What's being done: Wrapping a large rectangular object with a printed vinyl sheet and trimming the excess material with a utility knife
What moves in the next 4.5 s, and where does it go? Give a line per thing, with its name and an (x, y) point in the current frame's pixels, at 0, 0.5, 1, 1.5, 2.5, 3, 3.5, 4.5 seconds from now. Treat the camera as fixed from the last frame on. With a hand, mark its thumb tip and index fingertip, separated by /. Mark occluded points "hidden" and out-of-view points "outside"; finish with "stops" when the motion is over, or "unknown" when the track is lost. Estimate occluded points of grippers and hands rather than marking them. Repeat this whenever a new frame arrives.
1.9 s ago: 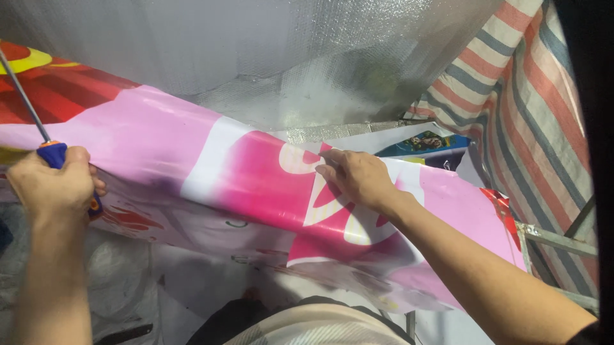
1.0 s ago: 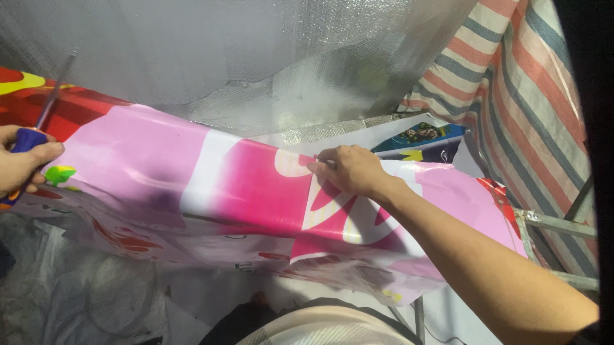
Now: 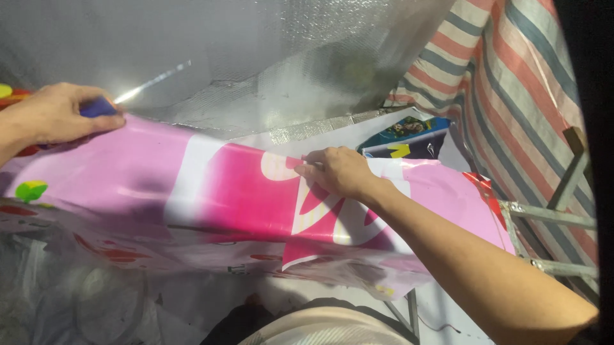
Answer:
blue and orange screwdriver: (102, 106) (116, 100) (119, 96) (95, 146) (51, 235) (288, 120) (303, 142) (306, 142)
pink printed vinyl sheet: (248, 203) (250, 205) (251, 205) (251, 206) (251, 207) (254, 212) (253, 212) (263, 215)
left hand: (126, 119)/(115, 121) (132, 123)/(119, 123) (132, 118)/(127, 116) unknown
right hand: (297, 168)/(304, 165) (297, 169)/(305, 163) (298, 170)/(305, 165) (297, 167)/(305, 167) (297, 167)/(304, 167) (296, 169)/(313, 159) (295, 169)/(319, 160) (312, 263)/(321, 264)

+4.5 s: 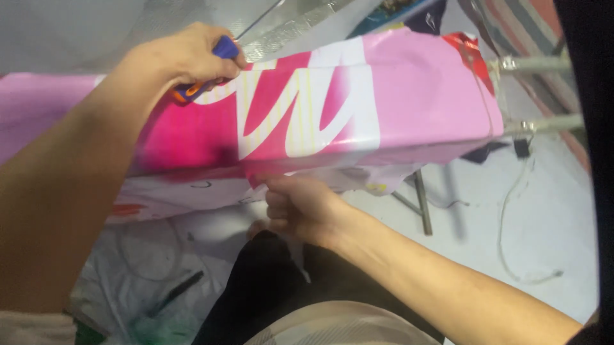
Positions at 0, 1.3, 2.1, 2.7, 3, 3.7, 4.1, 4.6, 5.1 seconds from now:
blue and orange screwdriver: (226, 47) (238, 58) stops
right hand: (263, 185)/(270, 184) (230, 182)/(249, 160) (256, 174)/(248, 175) (254, 165)/(254, 172) (253, 163)/(254, 173) (237, 172)/(243, 159) (223, 175)/(243, 163) (230, 172)/(244, 161) (233, 174)/(246, 163)

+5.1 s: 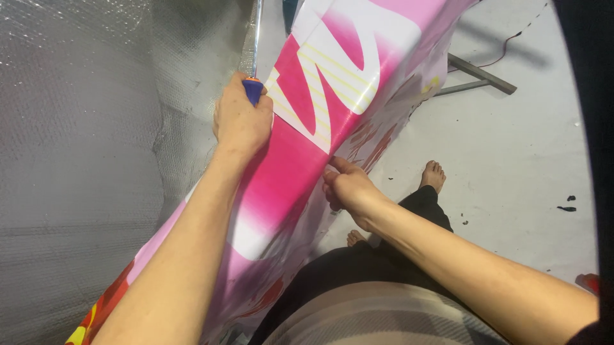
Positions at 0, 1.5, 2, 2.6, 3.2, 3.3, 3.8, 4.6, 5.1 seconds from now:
pink printed vinyl sheet: (289, 180) (290, 179) (291, 181) (293, 178) (290, 179) (289, 178) (294, 174) (296, 172) (299, 168)
left hand: (261, 101)/(260, 90) (263, 99)/(261, 89) (263, 99)/(261, 90) (264, 97)/(265, 91) (262, 98)/(261, 90) (263, 100)/(262, 93) (266, 100)/(263, 99) (285, 81)/(274, 98) (285, 85)/(273, 96)
right hand: (326, 173)/(325, 161) (324, 175)/(321, 159) (328, 183)/(326, 168) (392, 115)/(399, 101) outside outside outside outside outside

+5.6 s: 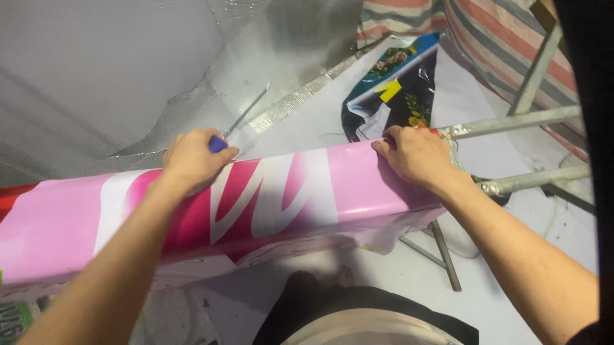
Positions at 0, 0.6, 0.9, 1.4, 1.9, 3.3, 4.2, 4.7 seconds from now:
blue and orange screwdriver: (219, 143) (330, 136) (332, 136) (342, 134) (356, 128) (289, 119) (434, 146) (436, 134)
pink printed vinyl sheet: (184, 228) (160, 221) (159, 217) (167, 219) (165, 222) (168, 230) stops
left hand: (239, 153)/(228, 146) (341, 133)/(331, 138) (340, 133)/(332, 141) (345, 145)/(336, 143) (327, 123)/(336, 130) (295, 124)/(302, 126) (291, 131)/(295, 121) (306, 120)/(309, 115)
right hand: (381, 144)/(386, 141) (374, 144)/(378, 135) (345, 130)/(352, 134) (338, 133)/(340, 142) (358, 116)/(350, 123) (285, 98)/(269, 119) (411, 151)/(414, 131) (418, 142)/(425, 134)

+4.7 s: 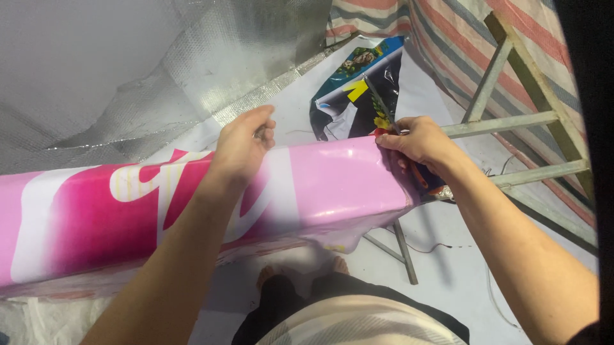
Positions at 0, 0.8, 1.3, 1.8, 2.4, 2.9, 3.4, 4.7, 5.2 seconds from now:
blue and orange screwdriver: (399, 134) (431, 157) (434, 156) (421, 134) stops
pink printed vinyl sheet: (104, 235) (120, 220) (129, 215) (111, 222) (115, 219) (112, 223) (131, 209) (143, 202) (133, 219)
left hand: (269, 116)/(273, 110) (336, 168)/(330, 147) (331, 166)/(325, 154) (336, 165)/(338, 139) (335, 166)/(337, 139) (333, 151)/(328, 130) (286, 138)/(276, 131) (272, 130)/(269, 131) (307, 157)/(302, 143)
right hand: (381, 142)/(388, 134) (403, 160)/(402, 152) (411, 159)/(409, 157) (399, 130)/(397, 130) (396, 139)/(401, 133) (392, 138)/(398, 134) (389, 137)/(398, 134) (385, 134)/(394, 137) (385, 134)/(397, 131)

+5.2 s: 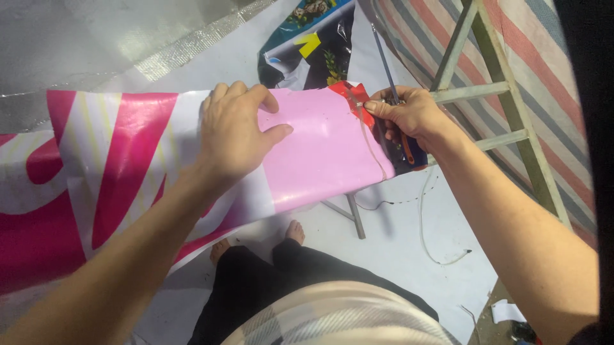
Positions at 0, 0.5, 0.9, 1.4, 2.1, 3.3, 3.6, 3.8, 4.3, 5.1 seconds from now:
blue and orange screwdriver: (398, 105) (397, 102) (396, 101) (397, 101) (319, 118) (320, 121) (323, 118) (359, 121) (397, 86) (425, 98)
pink printed vinyl sheet: (38, 220) (21, 232) (14, 235) (15, 235) (1, 241) outside outside (13, 244) (47, 231) (87, 211)
left hand: (280, 130)/(274, 113) (279, 122)/(278, 112) (277, 121)/(275, 115) (275, 120)/(274, 114) (274, 120)/(274, 120) (257, 140)/(276, 131) (280, 142)/(281, 131) (288, 133)/(282, 127) (280, 125)/(271, 109) (294, 122)/(244, 57)
right hand: (364, 103)/(374, 99) (363, 105)/(372, 102) (364, 106)/(370, 102) (363, 105)/(370, 102) (290, 127)/(288, 113) (284, 128)/(291, 112) (293, 128)/(294, 115) (330, 100)/(327, 93) (369, 82)/(374, 76) (408, 120)/(401, 123)

